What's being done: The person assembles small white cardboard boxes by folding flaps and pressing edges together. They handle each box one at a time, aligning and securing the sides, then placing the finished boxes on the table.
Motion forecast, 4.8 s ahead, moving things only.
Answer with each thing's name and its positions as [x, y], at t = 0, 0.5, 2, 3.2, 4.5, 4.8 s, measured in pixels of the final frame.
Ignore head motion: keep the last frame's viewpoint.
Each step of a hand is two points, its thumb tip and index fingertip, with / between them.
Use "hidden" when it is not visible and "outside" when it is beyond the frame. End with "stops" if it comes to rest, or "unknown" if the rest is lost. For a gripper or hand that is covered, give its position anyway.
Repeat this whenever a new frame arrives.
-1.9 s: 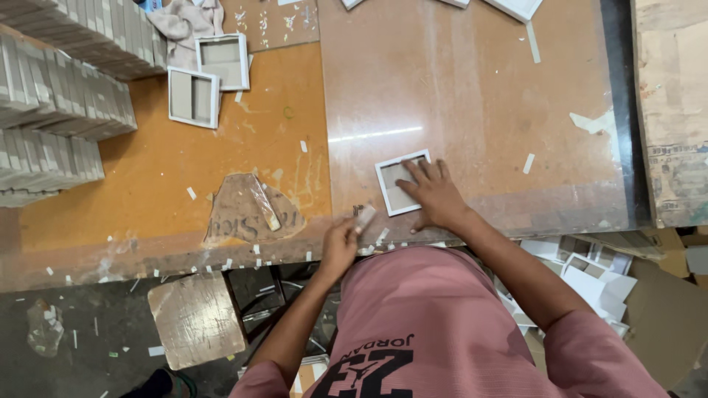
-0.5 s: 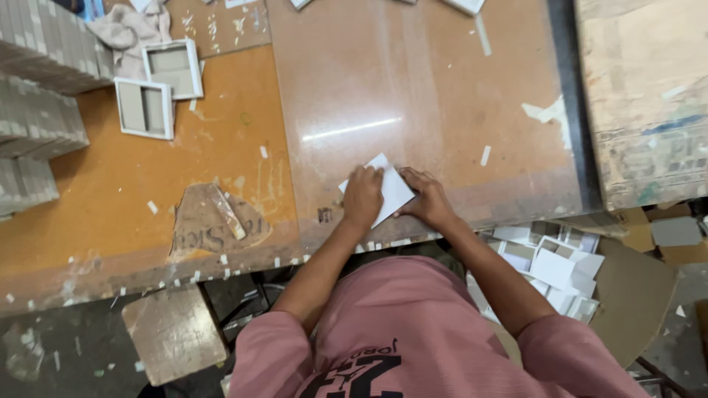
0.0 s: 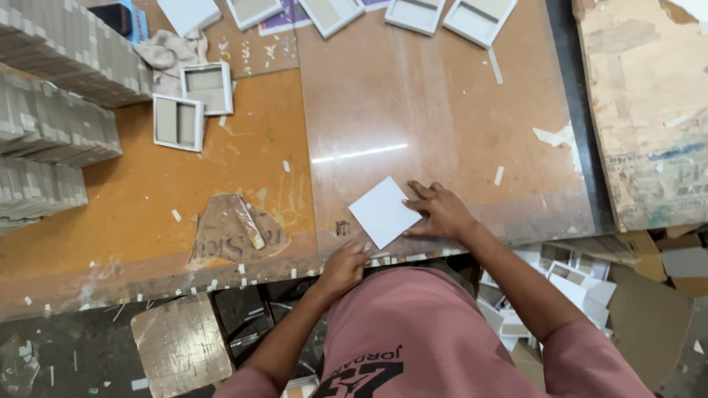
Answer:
small white cardboard box: [385, 212] [385, 205] [573, 297] stops
small white cardboard box: [479, 15] [479, 15] [479, 15] [479, 15] [399, 221] [399, 237]
flat pale creasing stick: [366, 248] [334, 232] [336, 240] [341, 244] [388, 186] [389, 192]
left hand: [361, 260]/[369, 254] [335, 241]/[335, 232] [337, 247]/[334, 236] [342, 253]/[338, 244] [377, 202]/[383, 177] [381, 209]/[388, 187]
right hand: [407, 235]/[404, 202] [380, 238]/[404, 194] [615, 227]/[640, 229] [488, 184]/[498, 168] [398, 214]/[390, 199] [401, 263]/[386, 208]

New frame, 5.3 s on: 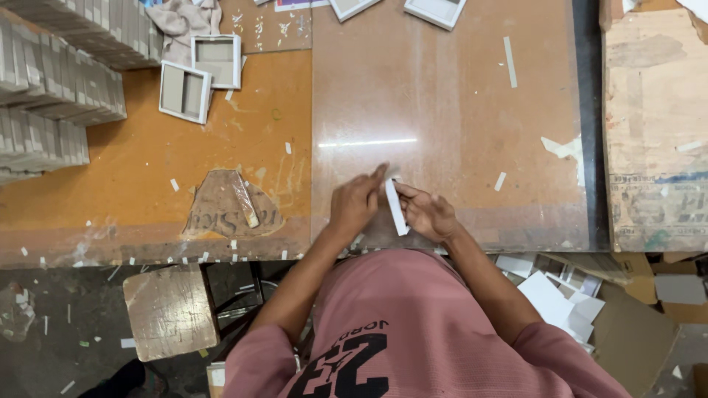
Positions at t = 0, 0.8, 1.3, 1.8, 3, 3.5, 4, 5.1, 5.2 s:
small white cardboard box: [396, 207] [403, 161] [384, 174] [384, 174] [408, 159] [405, 156] [407, 177] [394, 192] [394, 176]
flat pale creasing stick: [389, 174] [354, 201] [315, 207] [298, 195] [315, 195] [371, 153] [405, 170] [399, 193] [416, 190]
left hand: [374, 190]/[387, 167] [356, 193]/[356, 185] [374, 193]/[372, 199] [438, 184]/[448, 174] [340, 189]/[336, 167] [372, 161]/[366, 157] [415, 174]/[404, 156] [400, 198]/[400, 172] [417, 206]/[409, 180]
right hand: [434, 195]/[390, 185] [405, 199]/[402, 141] [492, 181]/[478, 187] [450, 189]/[415, 186] [379, 188]/[389, 158] [376, 179]/[394, 143] [415, 193]/[420, 177] [407, 206]/[411, 180] [402, 205]/[404, 179]

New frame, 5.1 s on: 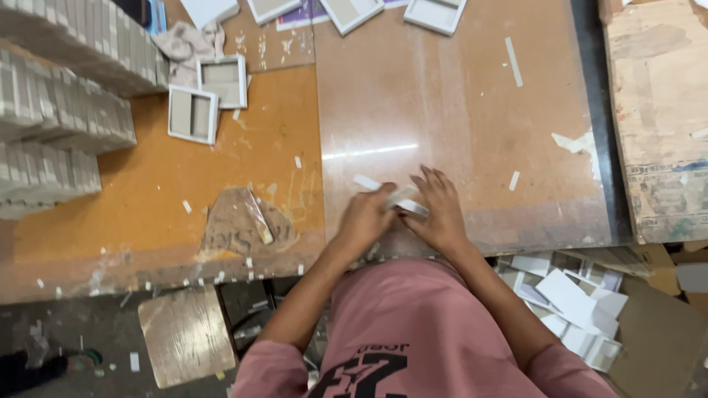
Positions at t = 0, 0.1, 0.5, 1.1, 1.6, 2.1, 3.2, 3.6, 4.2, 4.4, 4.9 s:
small white cardboard box: [394, 197] [392, 181] [388, 168] [396, 171] [398, 180] [389, 186] [391, 189] [397, 187] [410, 192] [399, 171] [395, 181]
flat pale creasing stick: [399, 197] [416, 193] [362, 132] [427, 189] [375, 144] [394, 186] [386, 181] [427, 198] [387, 170] [423, 187] [419, 187]
left hand: [401, 202]/[398, 176] [419, 208]/[408, 183] [358, 144]/[361, 141] [428, 198]/[418, 165] [371, 155]/[367, 145] [405, 197]/[399, 187] [391, 189]/[391, 166] [428, 208]/[427, 193] [401, 185]/[394, 170] [416, 200]/[420, 177] [402, 186]/[401, 168]
right hand: [409, 209]/[410, 183] [403, 208]/[403, 182] [401, 189]/[400, 176] [414, 205]/[409, 175] [408, 195]/[401, 175] [410, 225]/[420, 176] [401, 226]/[407, 177] [407, 201]/[406, 182] [405, 212]/[410, 179] [418, 213]/[419, 192] [406, 196]/[401, 181]

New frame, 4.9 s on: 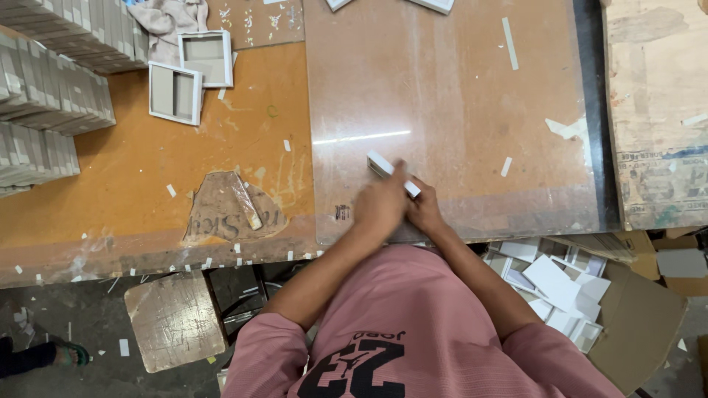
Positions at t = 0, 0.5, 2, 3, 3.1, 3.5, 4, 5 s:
small white cardboard box: [393, 175] [388, 154] [393, 124] [285, 14] [308, 19] [392, 151] [398, 181] [395, 182]
flat pale creasing stick: [418, 181] [414, 182] [420, 170] [318, 100] [332, 101] [406, 183] [388, 156] [370, 146]
left hand: [399, 180]/[399, 161] [416, 189]/[416, 157] [414, 173]/[419, 128] [344, 91]/[271, 28] [354, 94]/[284, 29] [408, 195]/[413, 174] [384, 178]/[388, 144] [398, 189]/[398, 168]
right hand: [403, 190]/[399, 175] [404, 181]/[401, 169] [416, 164]/[417, 143] [349, 88]/[342, 41] [377, 93]/[370, 44] [408, 176]/[402, 144] [409, 197]/[404, 174] [401, 195]/[398, 176]

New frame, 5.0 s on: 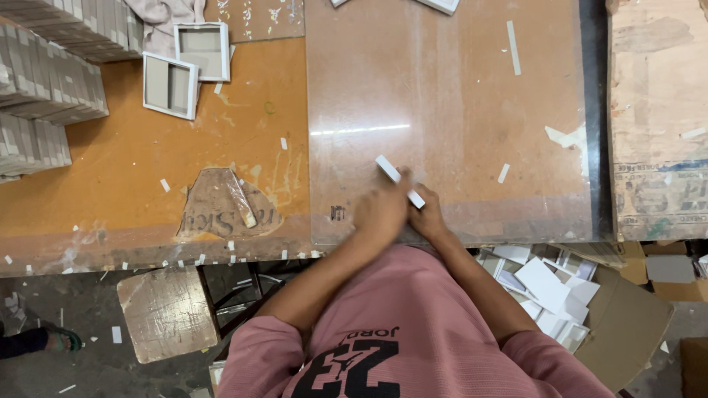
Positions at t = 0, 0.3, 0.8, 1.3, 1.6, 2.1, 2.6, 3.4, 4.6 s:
small white cardboard box: [399, 182] [402, 185] [409, 171] [420, 171] [430, 176] [428, 177] [425, 178] [420, 182] [398, 196]
flat pale creasing stick: [377, 145] [372, 141] [431, 193] [351, 128] [344, 164] [355, 171] [356, 171] [357, 174] [385, 153]
left hand: [403, 189]/[403, 168] [370, 150]/[366, 132] [430, 199]/[430, 174] [355, 135]/[352, 124] [347, 173]/[339, 167] [349, 181]/[345, 171] [349, 182]/[345, 172] [350, 182]/[346, 173] [385, 173]/[385, 157]
right hand: [404, 195]/[402, 176] [399, 195]/[401, 177] [413, 202]/[412, 183] [420, 189]/[424, 175] [438, 179]/[442, 169] [437, 180]/[441, 170] [432, 183]/[479, 162] [428, 183]/[454, 164] [427, 188]/[424, 187]

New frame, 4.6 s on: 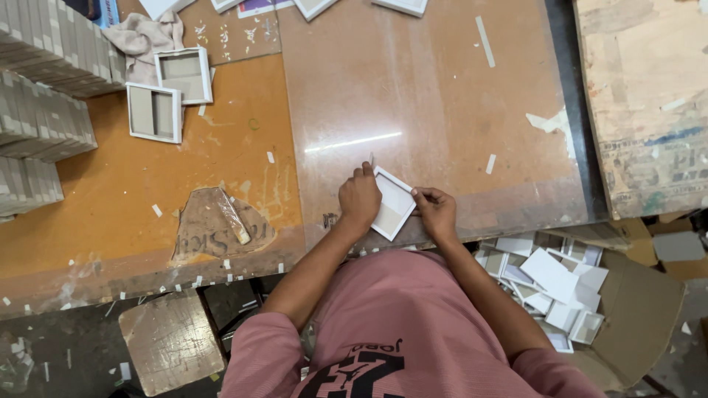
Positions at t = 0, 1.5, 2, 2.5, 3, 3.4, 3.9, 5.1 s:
small white cardboard box: [388, 203] [363, 178] [360, 177] [345, 161] [350, 163] [365, 171] [385, 180] [388, 186]
flat pale creasing stick: [371, 163] [362, 204] [358, 188] [374, 152] [351, 133] [293, 180] [353, 162] [384, 170]
left hand: [373, 182]/[372, 166] [368, 211]/[383, 206] [365, 191]/[378, 182] [372, 164]/[365, 153] [357, 145]/[353, 142] [300, 185]/[300, 184] [359, 170]/[352, 152] [381, 177]/[379, 161]
right hand: [416, 192]/[413, 192] [395, 202]/[399, 156] [385, 209]/[384, 146] [359, 198]/[383, 153] [352, 205]/[382, 163] [373, 200]/[388, 170] [385, 210]/[386, 194] [392, 214]/[390, 198]

